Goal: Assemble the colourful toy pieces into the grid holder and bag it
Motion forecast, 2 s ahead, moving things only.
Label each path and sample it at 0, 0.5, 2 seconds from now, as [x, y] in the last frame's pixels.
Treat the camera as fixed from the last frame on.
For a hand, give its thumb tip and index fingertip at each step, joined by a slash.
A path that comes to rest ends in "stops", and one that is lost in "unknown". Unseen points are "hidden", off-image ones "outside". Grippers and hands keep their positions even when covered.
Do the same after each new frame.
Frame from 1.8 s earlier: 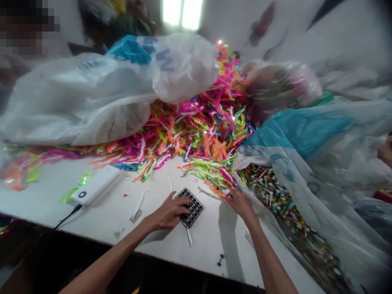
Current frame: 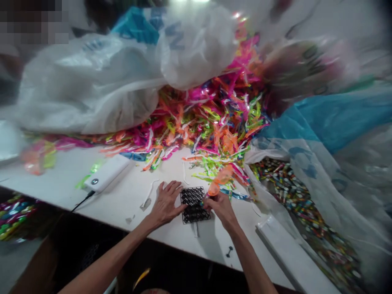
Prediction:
black grid holder: [195, 204] [193, 204] [182, 206]
orange toy piece: [219, 180] [211, 180] [199, 182]
left hand: [185, 205]/[184, 188] [184, 204]/[184, 187] [176, 217]/[172, 187]
right hand: [205, 199]/[205, 199] [192, 185]/[193, 186] [178, 188]/[180, 190]

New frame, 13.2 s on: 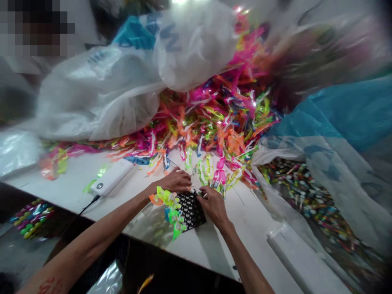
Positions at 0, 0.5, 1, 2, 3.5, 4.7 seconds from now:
orange toy piece: [154, 198] [151, 200] [132, 206] [147, 212] [158, 204] [158, 204]
yellow-green toy piece: [164, 194] [161, 195] [148, 201] [158, 207] [168, 202] [168, 202]
lime green toy piece: [173, 212] [170, 215] [155, 220] [171, 225] [174, 220] [174, 220]
blue toy piece: [167, 215] [164, 216] [140, 222] [163, 229] [168, 220] [168, 220]
bright green toy piece: [177, 229] [175, 232] [154, 238] [175, 243] [175, 238] [175, 238]
orange toy piece: hidden hidden hidden hidden [246, 205] [232, 229]
left hand: [190, 189]/[191, 186] [192, 190]/[194, 190] [192, 192]/[196, 193] [204, 196]/[200, 202] [165, 214]/[172, 206] [259, 262]/[246, 254]
right hand: [200, 196]/[199, 190] [199, 195]/[197, 192] [199, 196]/[195, 189] [202, 201]/[208, 210] [250, 224]/[252, 237] [252, 266]/[262, 234]

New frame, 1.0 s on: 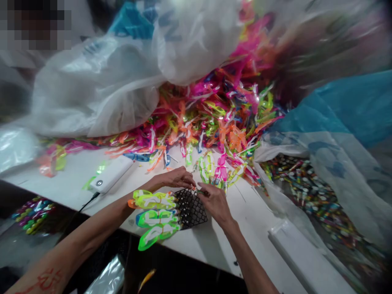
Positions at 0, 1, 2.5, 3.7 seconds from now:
orange toy piece: [133, 203] [148, 210] [159, 201] [159, 201]
yellow-green toy piece: [149, 198] [160, 205] [169, 199] [169, 199]
lime green toy piece: [156, 217] [172, 223] [176, 218] [176, 218]
blue toy piece: [141, 220] [164, 227] [169, 218] [169, 218]
bright green toy piece: [156, 235] [177, 241] [177, 236] [177, 236]
orange toy piece: hidden hidden [249, 203] [234, 227]
left hand: [194, 189]/[197, 191] [206, 194]/[202, 199] [166, 211]/[173, 203] [262, 260]/[248, 252]
right hand: [201, 193]/[197, 186] [204, 198]/[209, 207] [253, 222]/[255, 235] [254, 264]/[265, 232]

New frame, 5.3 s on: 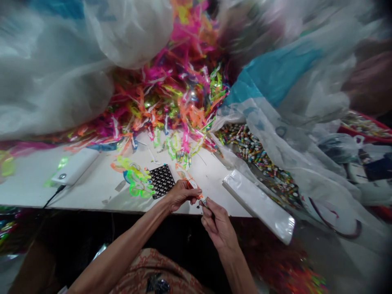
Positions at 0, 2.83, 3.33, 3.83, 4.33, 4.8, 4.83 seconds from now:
black grid holder: [160, 181] hidden [156, 188] [161, 183] stops
orange toy piece: [118, 167] hidden [127, 156] hidden hidden hidden hidden
bright green toy piece: [140, 191] hidden [133, 189] [132, 186] hidden hidden hidden
orange toy piece: [191, 185] hidden [143, 173] [144, 171] hidden hidden hidden
pink toy piece: [186, 144] [166, 153] [146, 165] [147, 168] [140, 172] stops
lime green toy piece: hidden hidden [179, 160] [179, 160] [179, 160] [173, 151] [171, 153]
right hand: [206, 199]/[201, 205] [162, 173]/[164, 175] [158, 176]/[157, 179] [158, 179]/[157, 181] [189, 150]/[184, 152] [184, 161]/[182, 162] [180, 165]/[179, 165]

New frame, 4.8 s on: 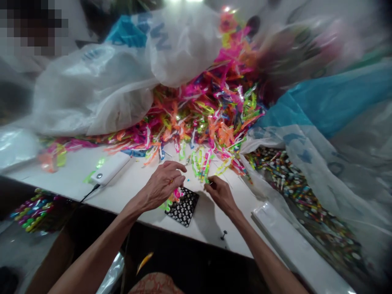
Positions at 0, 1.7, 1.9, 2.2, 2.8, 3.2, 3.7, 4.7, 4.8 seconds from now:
pink and white toy piece: hidden [208, 160] [211, 166] [198, 178] [203, 168] [190, 176] [187, 188] hidden hidden
yellow-green toy piece: hidden hidden hidden hidden [199, 159] [199, 159] [199, 159] [196, 164] [194, 167]
left hand: [184, 176]/[183, 190] [190, 179]/[190, 182] [190, 179]/[189, 181] [187, 178]/[191, 181] [185, 177]/[191, 179] [184, 179]/[194, 164] [186, 178]/[196, 169] [183, 178]/[193, 172] [182, 178]/[193, 169]
right hand: [208, 186]/[206, 185] [205, 179]/[208, 181] [214, 183]/[214, 183] [205, 199]/[203, 197] [193, 186]/[194, 187] [189, 188]/[187, 191] [210, 174]/[211, 175] [193, 184]/[192, 188] [192, 184]/[190, 188]

